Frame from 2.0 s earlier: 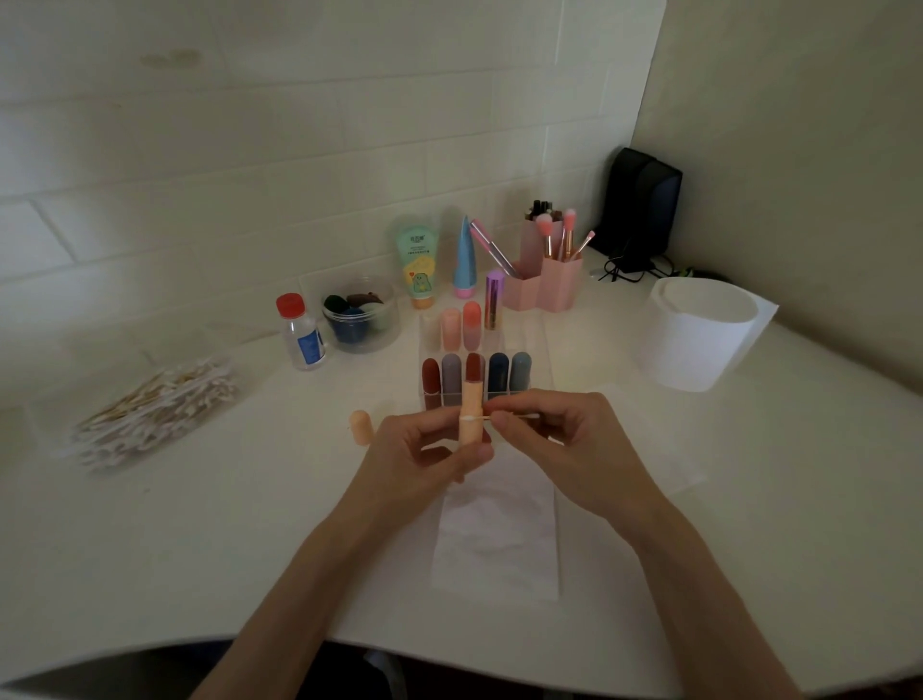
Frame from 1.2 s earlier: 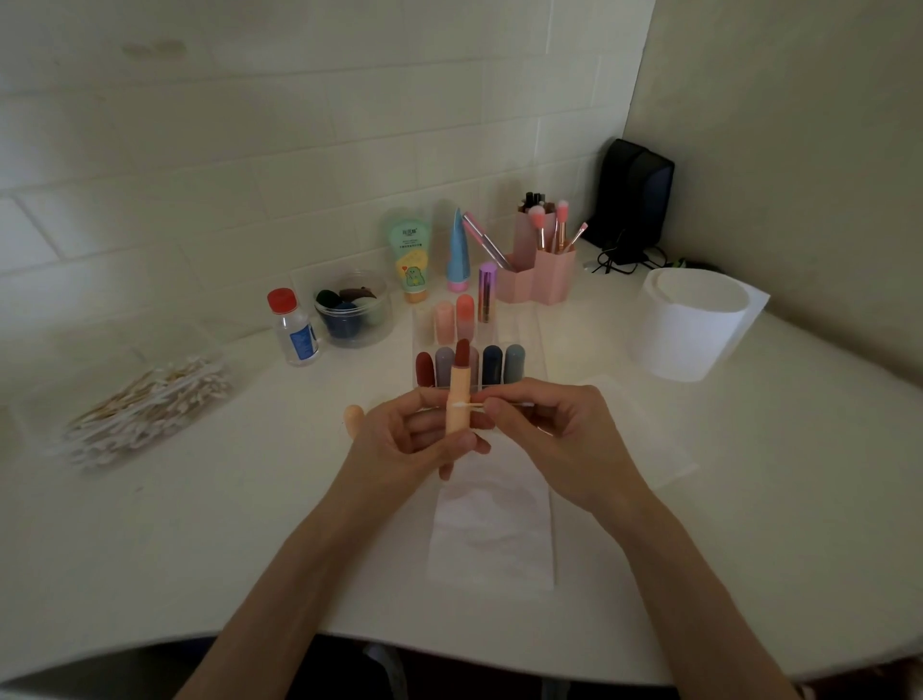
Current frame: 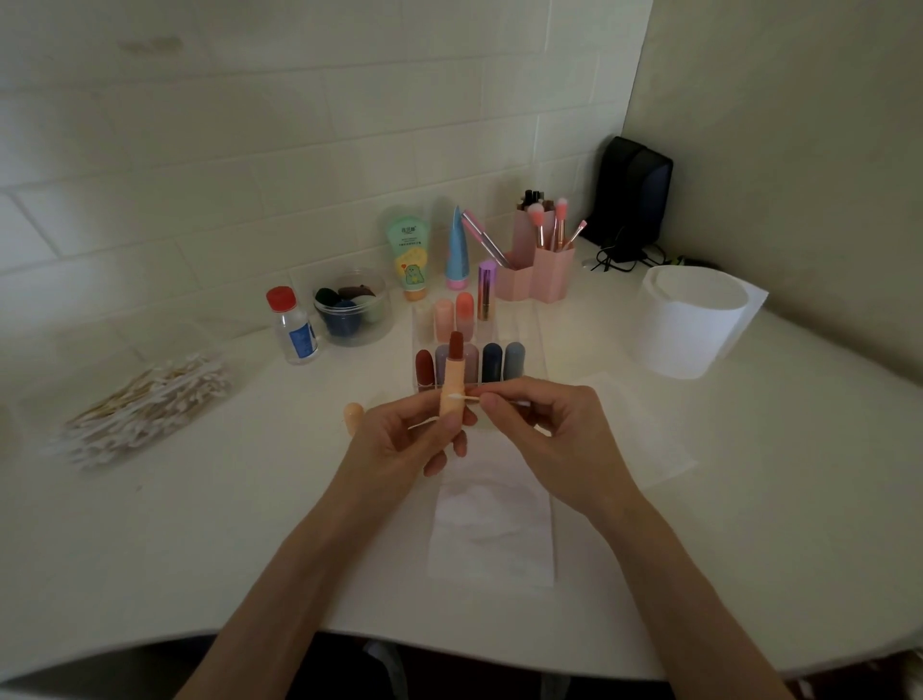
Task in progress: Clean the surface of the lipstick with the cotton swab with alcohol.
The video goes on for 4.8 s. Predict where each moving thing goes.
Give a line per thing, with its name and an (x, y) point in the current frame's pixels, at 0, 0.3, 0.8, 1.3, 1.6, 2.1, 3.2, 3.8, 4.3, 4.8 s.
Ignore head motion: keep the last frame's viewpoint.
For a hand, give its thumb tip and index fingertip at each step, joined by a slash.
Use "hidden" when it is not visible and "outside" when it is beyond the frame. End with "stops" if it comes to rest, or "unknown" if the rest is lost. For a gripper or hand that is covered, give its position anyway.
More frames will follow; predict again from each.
right hand: (491, 399)/(475, 387) (495, 394)/(485, 386) (498, 389)/(491, 380) (498, 387)/(490, 379) (492, 398)/(485, 388) (488, 405)/(481, 399) (485, 409)/(478, 394) (491, 408)/(478, 395) (479, 415)/(472, 402) (483, 411)/(475, 397)

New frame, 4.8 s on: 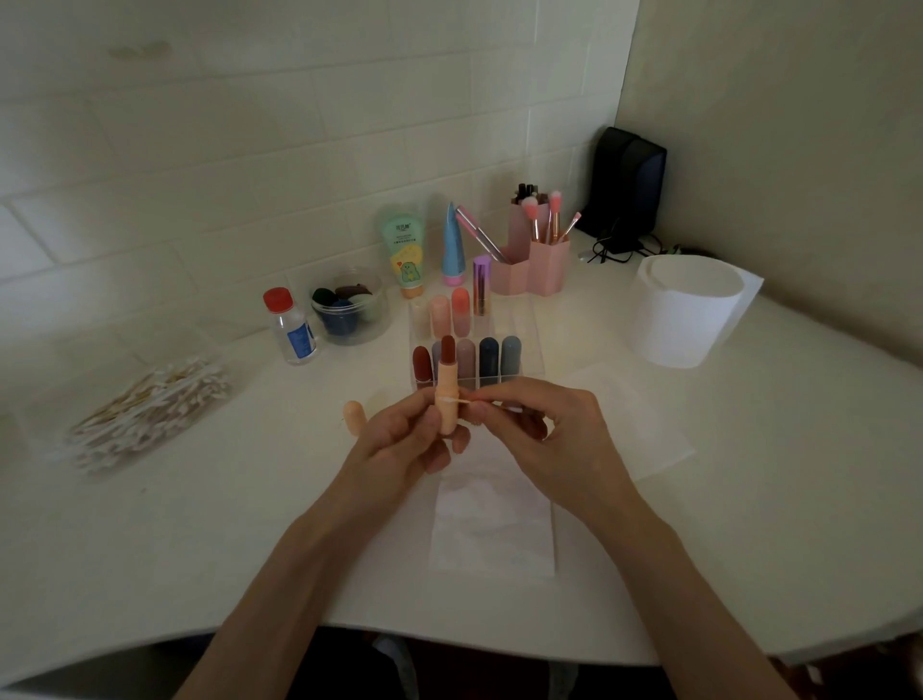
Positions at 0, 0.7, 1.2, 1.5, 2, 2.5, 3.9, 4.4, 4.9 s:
peach lipstick tube: (447, 385) (447, 383) (446, 385) (429, 376) (423, 378) (426, 400) stops
peach lipstick cap: (353, 416) (353, 416) (353, 416) (353, 416) (353, 416) (353, 416) (350, 415) (377, 408) (392, 427)
cotton swab: (482, 403) (480, 400) (485, 399) (514, 375) (522, 369) (526, 368) (516, 371) (474, 393) (449, 417)
left hand: (440, 407)/(470, 405) (443, 412)/(460, 397) (435, 413)/(464, 402) (432, 401)/(452, 385) (432, 403)/(430, 388) (428, 405)/(415, 402) (375, 420)/(357, 404) (380, 413)/(383, 407) (397, 430)/(399, 414)
right hand: (479, 404)/(472, 392) (484, 401)/(473, 393) (491, 400)/(480, 392) (513, 380)/(505, 370) (520, 374)/(515, 370) (525, 374)/(519, 368) (519, 373)/(510, 373) (504, 397)/(483, 394) (474, 411)/(459, 411)

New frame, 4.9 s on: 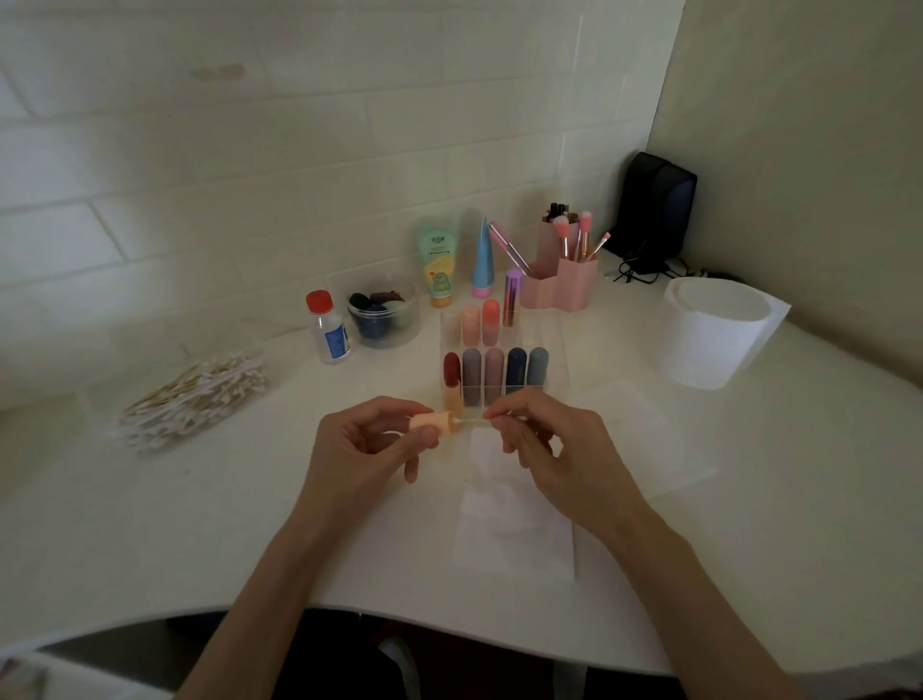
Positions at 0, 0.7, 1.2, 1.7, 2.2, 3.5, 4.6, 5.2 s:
peach lipstick tube: (453, 398) (453, 398) (453, 398) (453, 398) (453, 398) (453, 398) (438, 396) (415, 409)
peach lipstick cap: (430, 424) (426, 424) (432, 429) (424, 426) (432, 430) (426, 419) (374, 412) (358, 422)
cotton swab: (479, 420) (473, 428) (482, 418) (472, 427) (476, 428) (636, 425) stops
left hand: (430, 429)/(431, 415) (429, 426)/(427, 415) (434, 433)/(434, 421) (428, 429)/(424, 418) (434, 437)/(431, 420) (430, 425)/(425, 411) (406, 411)/(404, 418) (395, 405)/(410, 384)
right hand: (503, 416)/(489, 416) (489, 427)/(482, 431) (499, 417)/(491, 417) (491, 426)/(486, 431) (494, 422)/(484, 429) (641, 424)/(640, 416) (427, 409)/(445, 396) (419, 437)/(413, 415)

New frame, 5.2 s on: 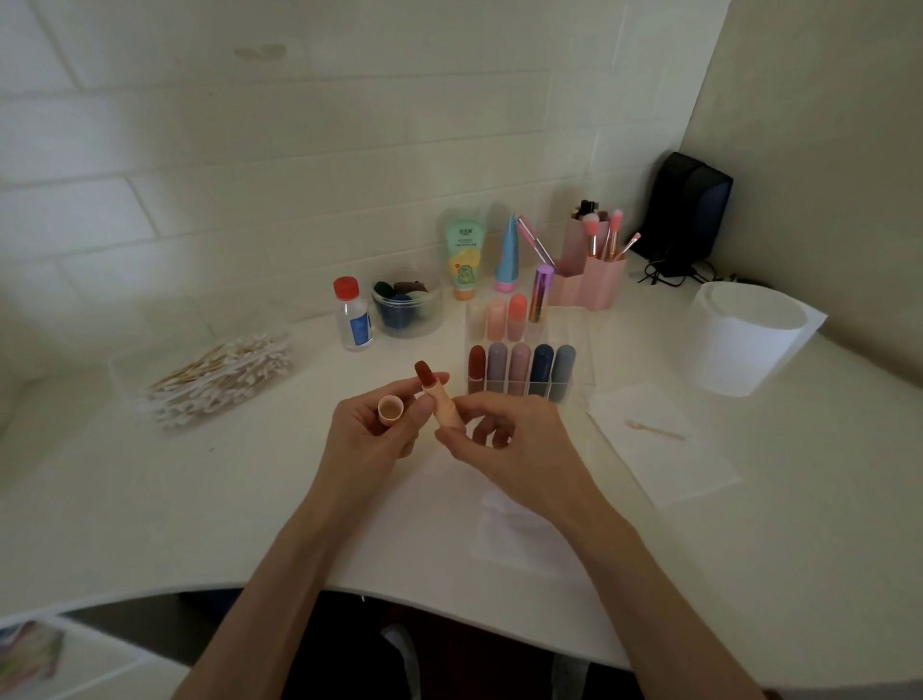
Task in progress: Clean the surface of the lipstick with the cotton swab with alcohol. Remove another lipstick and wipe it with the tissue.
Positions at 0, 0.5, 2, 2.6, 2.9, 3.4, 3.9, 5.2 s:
peach lipstick tube: (441, 400) (441, 404) (481, 382) (472, 399) (470, 409) (503, 382) (603, 360) (597, 377)
peach lipstick cap: (389, 410) (378, 410) (425, 394) (430, 399) (430, 400) (479, 361) (615, 340) hidden
grey-blue lipstick tube: (561, 380) (561, 380) (561, 380) (561, 380) (561, 380) (561, 380) (561, 380) (591, 341)
grey-blue lipstick cap: (565, 355) (565, 355) (565, 355) (565, 355) (565, 355) (565, 355) (565, 355) (605, 318)
left hand: (423, 395)/(438, 374) (429, 398)/(433, 392) (430, 402)/(432, 375) (438, 408)/(441, 394) (441, 408)/(441, 396) (452, 394)/(448, 369) (434, 344)/(445, 343) (441, 367)/(453, 359)
right hand: (444, 428)/(439, 406) (440, 424)/(462, 407) (479, 388)/(492, 362) (455, 409)/(465, 385) (452, 417)/(457, 397) (493, 382)/(497, 359) (603, 352)/(611, 345) (583, 331)/(606, 316)

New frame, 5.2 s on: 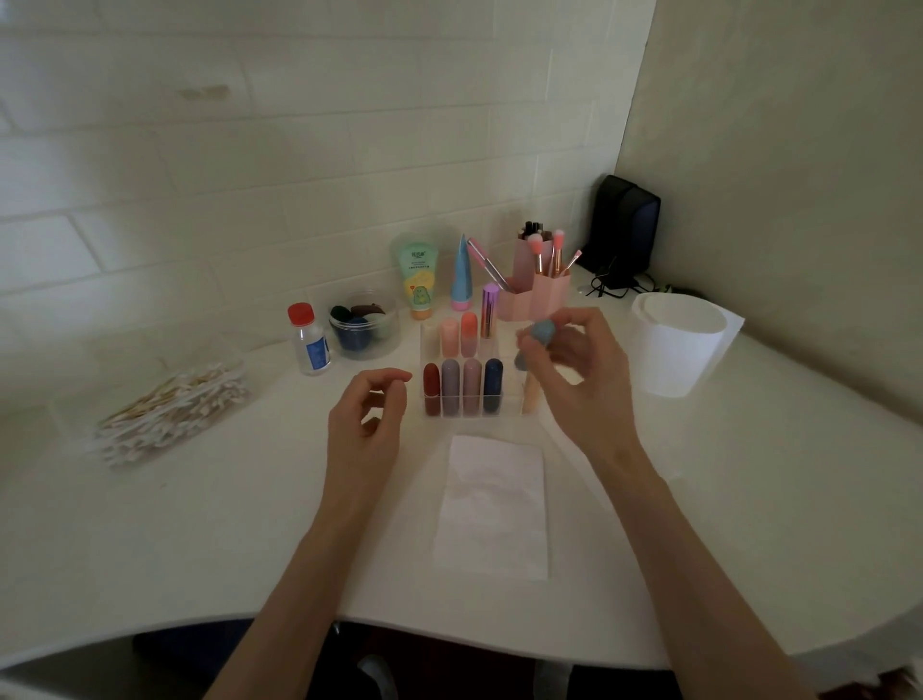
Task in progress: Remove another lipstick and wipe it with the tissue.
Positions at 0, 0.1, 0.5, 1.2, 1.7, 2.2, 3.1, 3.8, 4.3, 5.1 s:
grey-blue lipstick tube: (529, 354) (513, 367) (466, 412) (491, 398) (465, 405) (451, 415) (442, 419) (432, 416) (438, 407) (422, 402)
grey-blue lipstick cap: (542, 332) (507, 349) (430, 401) (385, 433) stops
left hand: (395, 386)/(406, 378) (411, 388)/(415, 382) (436, 401)/(443, 401) (400, 444)/(387, 435) (441, 408)/(440, 389) (436, 409)/(438, 395) (423, 413)/(434, 397) (418, 408)/(430, 390) (448, 431)/(456, 394) (430, 419)/(437, 407)
right hand: (525, 345)/(544, 330) (497, 366)/(513, 348) (456, 427)/(455, 389) (485, 412)/(486, 381) (462, 422)/(469, 395) (450, 440)/(462, 410) (450, 437)/(451, 433) (448, 438)/(443, 439) (457, 429)/(447, 417) (470, 491)/(468, 480)

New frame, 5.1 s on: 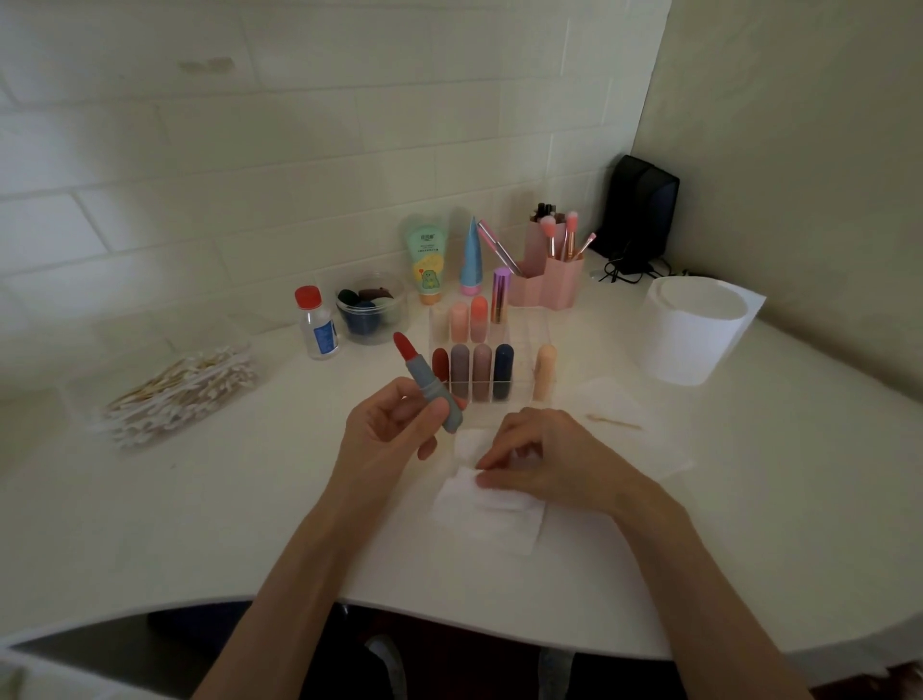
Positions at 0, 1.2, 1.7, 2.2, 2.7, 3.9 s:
grey-blue lipstick tube: (431, 387) (467, 415) (466, 410) (466, 401) (469, 400) (476, 397)
white folded tissue: (490, 494) (493, 441) (480, 440) (484, 435) (488, 431) (490, 426)
left hand: (439, 404)/(446, 393) (455, 430)/(484, 451) (465, 437)/(479, 430) (466, 440)/(471, 432) (457, 430)/(469, 423) (456, 421)/(477, 423)
right hand: (479, 478)/(477, 467) (484, 412)/(469, 426) (471, 406)/(452, 403) (463, 396)/(445, 395) (468, 390)/(444, 392) (476, 393)/(456, 389)

